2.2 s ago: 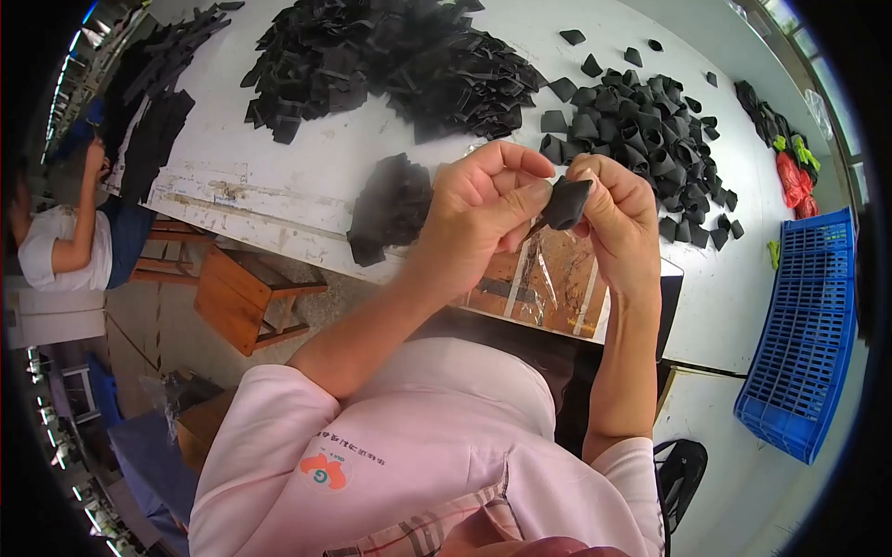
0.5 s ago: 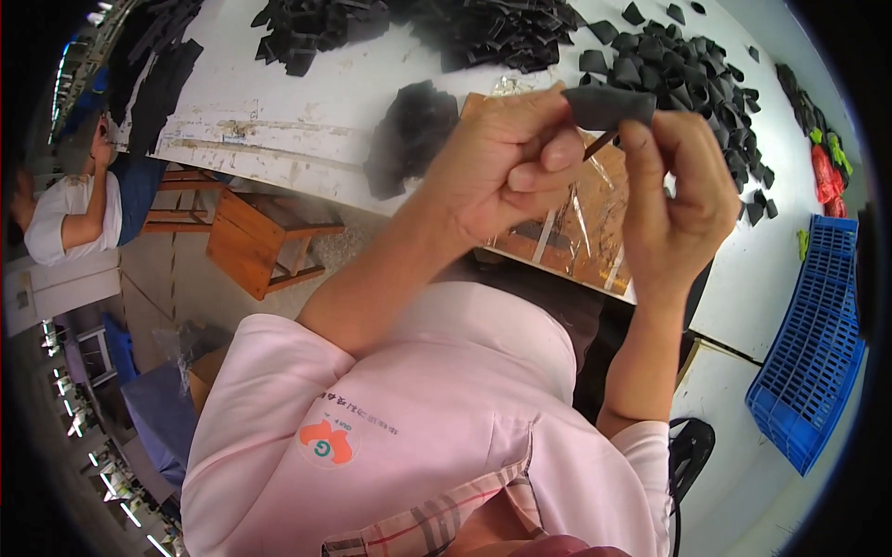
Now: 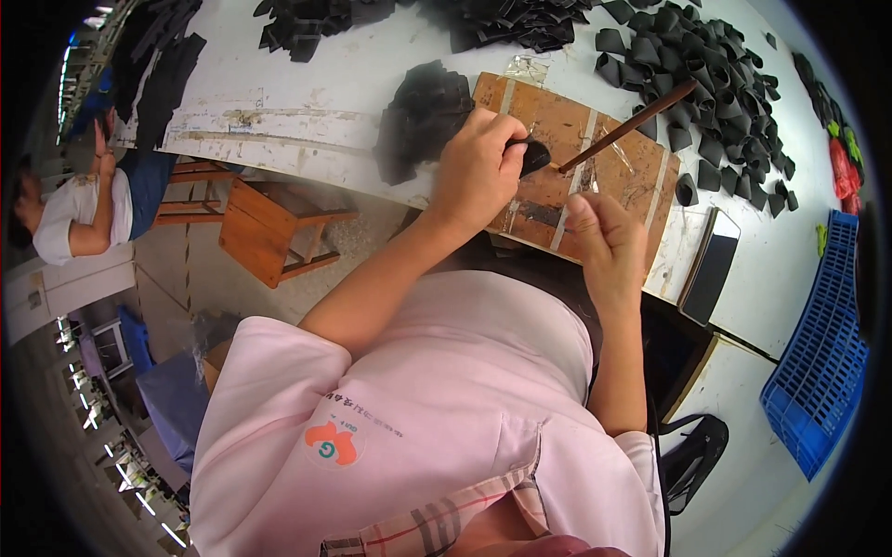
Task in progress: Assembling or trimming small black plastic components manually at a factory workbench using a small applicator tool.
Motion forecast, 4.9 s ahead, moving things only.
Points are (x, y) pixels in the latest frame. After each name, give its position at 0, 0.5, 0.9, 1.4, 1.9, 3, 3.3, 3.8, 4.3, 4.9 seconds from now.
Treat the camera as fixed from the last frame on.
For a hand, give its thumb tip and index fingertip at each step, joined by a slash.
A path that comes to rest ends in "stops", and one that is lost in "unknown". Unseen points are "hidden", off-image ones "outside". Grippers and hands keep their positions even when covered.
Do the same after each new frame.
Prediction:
small black fabric piece: (534, 157) (587, 206) (571, 209) (568, 187) (664, 208) (641, 111) (651, 120) (656, 102) (663, 116) (629, 93)
left hand: (520, 146)/(516, 136) (558, 195)/(566, 184) (565, 201)/(568, 203) (559, 170)/(560, 161) (534, 131)/(548, 120) (591, 70)/(615, 70) (625, 102)/(622, 60) (635, 86)/(655, 82) (661, 89)/(674, 88) (584, 53)/(607, 42)
right hand: (575, 198)/(577, 204) (601, 192)/(583, 181) (573, 201)/(573, 194) (582, 191)/(586, 187) (705, 182)/(672, 203) (673, 79)/(654, 121) (687, 81)/(669, 113) (641, 118)/(665, 109) (635, 122)/(664, 115) (647, 133)/(663, 118)

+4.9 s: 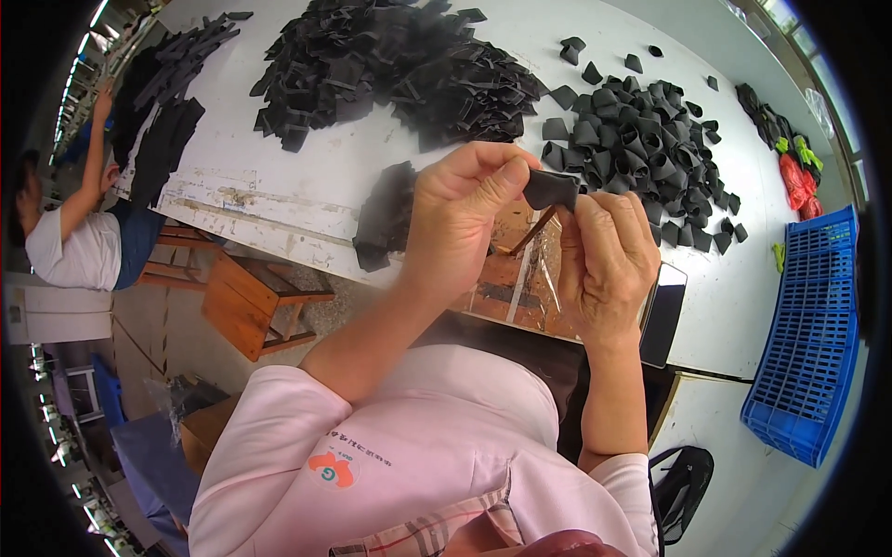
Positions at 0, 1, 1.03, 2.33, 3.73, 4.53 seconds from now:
small black fabric piece: hidden hidden hidden (530, 277) (535, 264) (558, 197)
left hand: (514, 167)/(533, 153) (543, 192)/(543, 188) (541, 192)/(540, 189) (511, 278)/(508, 265) (523, 260)/(524, 249) (527, 184)/(535, 171)
right hand: (571, 217)/(579, 205) (559, 199)/(566, 203) (558, 200)/(566, 204) (548, 272)/(542, 263) (551, 265)/(547, 266) (586, 179)/(563, 190)

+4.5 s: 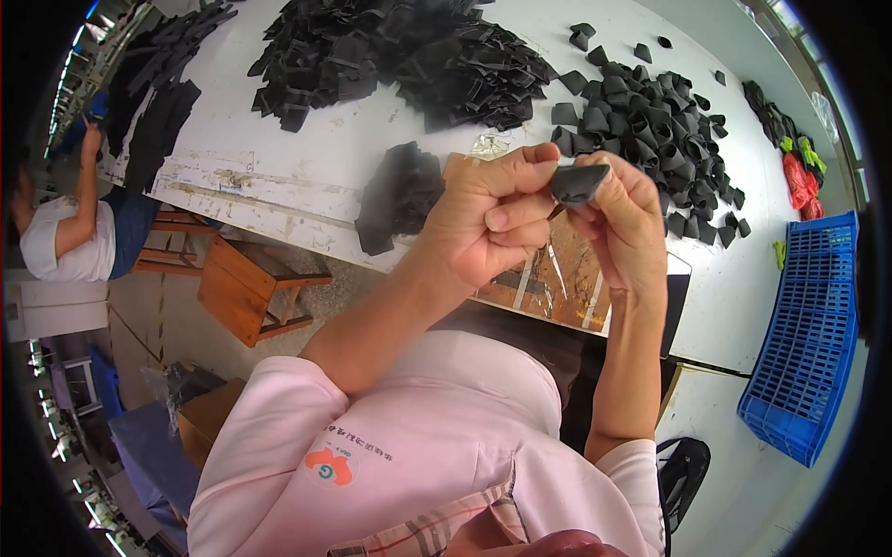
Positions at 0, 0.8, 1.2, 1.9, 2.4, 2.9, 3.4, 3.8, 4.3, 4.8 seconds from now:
small black fabric piece: (577, 184) (581, 166) (567, 162) (641, 148) hidden hidden hidden hidden hidden hidden
small black fabric piece: hidden hidden hidden hidden (423, 171) (517, 256) (528, 248) (540, 249) (531, 232) (541, 242)
left hand: (546, 169)/(555, 156) (554, 146)/(557, 135) (523, 138)/(531, 129) (557, 182)/(557, 172) (446, 204)/(439, 199) (498, 232)/(506, 234) (516, 256)/(514, 255) (518, 245)/(522, 250) (521, 236)/(518, 229) (524, 236)/(530, 220)
right hand: (607, 167)/(581, 177) (586, 191)/(604, 183) (592, 186)/(603, 188) (674, 154)/(659, 150) (580, 236)/(565, 241) (522, 245)/(514, 241) (533, 244)/(528, 247) (531, 264)/(551, 248) (542, 250)/(548, 233) (566, 242)/(560, 249)

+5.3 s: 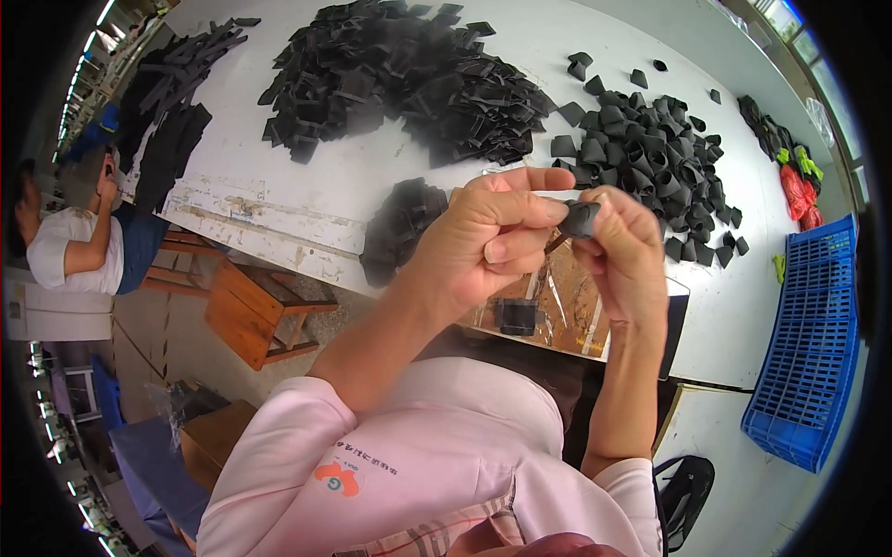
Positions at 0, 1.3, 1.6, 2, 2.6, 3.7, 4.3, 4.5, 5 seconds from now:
small black fabric piece: (578, 219) (578, 230) (589, 231) (593, 220) (564, 195) (558, 215) (571, 212) hidden hidden
small black fabric piece: (517, 316) (517, 316) (517, 316) (517, 316) (517, 316) (517, 316) (517, 316) (528, 317) (562, 312)
left hand: (549, 215)/(565, 185) (563, 217)/(564, 176) (583, 217)/(590, 203) (576, 206)/(585, 194) (526, 175)/(538, 167) (550, 204)/(550, 204) (550, 209)/(546, 204) (518, 287)/(514, 270) (542, 313)/(536, 307)
right hand: (603, 203)/(581, 216) (583, 209)/(574, 230) (603, 246)/(603, 211) (603, 230)/(607, 212) (576, 224)/(592, 206) (568, 231)/(573, 219) (582, 224)/(590, 227) (707, 165)/(680, 160) (568, 303)/(568, 292)

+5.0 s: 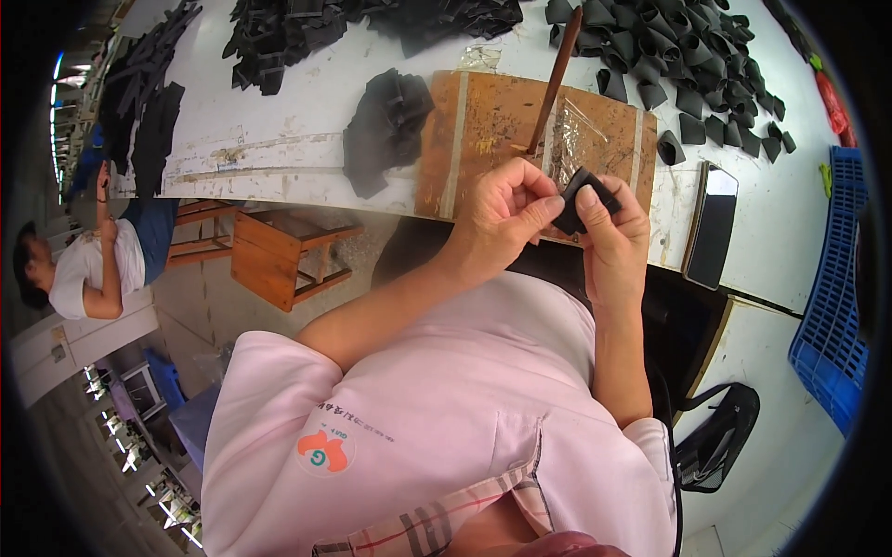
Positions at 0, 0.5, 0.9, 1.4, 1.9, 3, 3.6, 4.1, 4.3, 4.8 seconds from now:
small black fabric piece: (584, 201) (590, 210) (569, 166) (563, 171) (561, 150) (560, 70) (604, 70) (529, 19) (535, 43) (562, 31)
left hand: (558, 203)/(551, 196) (572, 190)/(571, 193) (569, 186)/(560, 184) (555, 166)/(553, 161) (542, 138)/(535, 122) (522, 70)/(536, 52) (580, 67)/(586, 39) (410, 21)/(426, 7) (424, 37)/(438, 22) (462, 12)/(465, 11)
right hand: (590, 188)/(589, 176) (593, 192)/(587, 162) (573, 184)/(586, 179) (584, 165)/(587, 165) (579, 157)/(582, 151) (584, 38)/(582, 90) (552, 108)/(601, 64) (530, 73)/(573, 89) (538, 81)/(562, 76) (526, 62)/(555, 67)

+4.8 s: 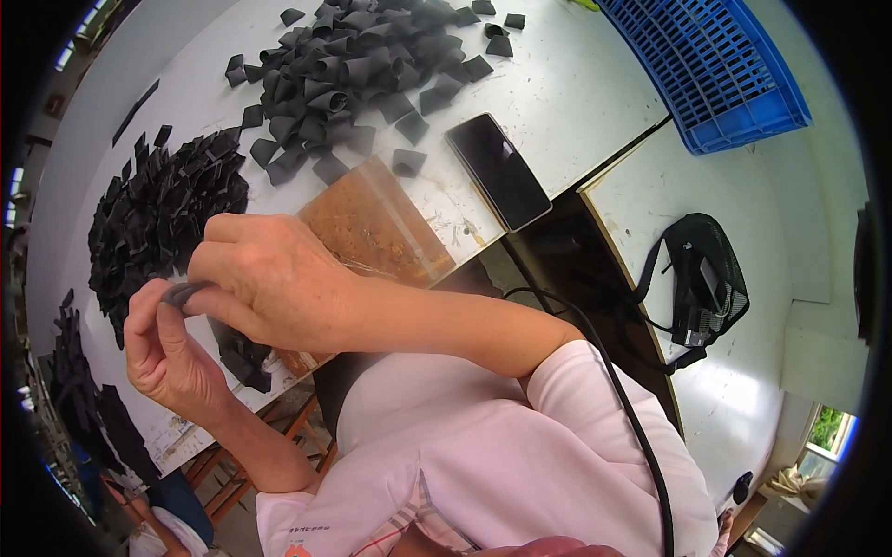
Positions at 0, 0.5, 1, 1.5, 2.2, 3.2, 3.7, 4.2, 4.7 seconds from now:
small black fabric piece: (183, 295) (200, 298) (200, 285) (211, 285) hidden hidden hidden hidden hidden
small black fabric piece: hidden hidden hidden hidden hidden hidden (306, 324) (310, 303) (288, 301)
left hand: (167, 303)/(169, 297) (187, 305)/(193, 301) (187, 297)/(193, 286) (197, 290)/(192, 282) (245, 290)/(224, 291) (244, 306)/(244, 307) (275, 316)/(279, 312) (302, 322)/(305, 313) (293, 313)/(284, 314)
right hand: (205, 300)/(218, 284) (226, 294)/(229, 288) (219, 285)/(220, 276) (228, 290)/(228, 279) (296, 106)/(284, 138) (320, 304)/(332, 314) (293, 319)/(304, 312) (306, 289)/(310, 299) (307, 303)/(300, 297)

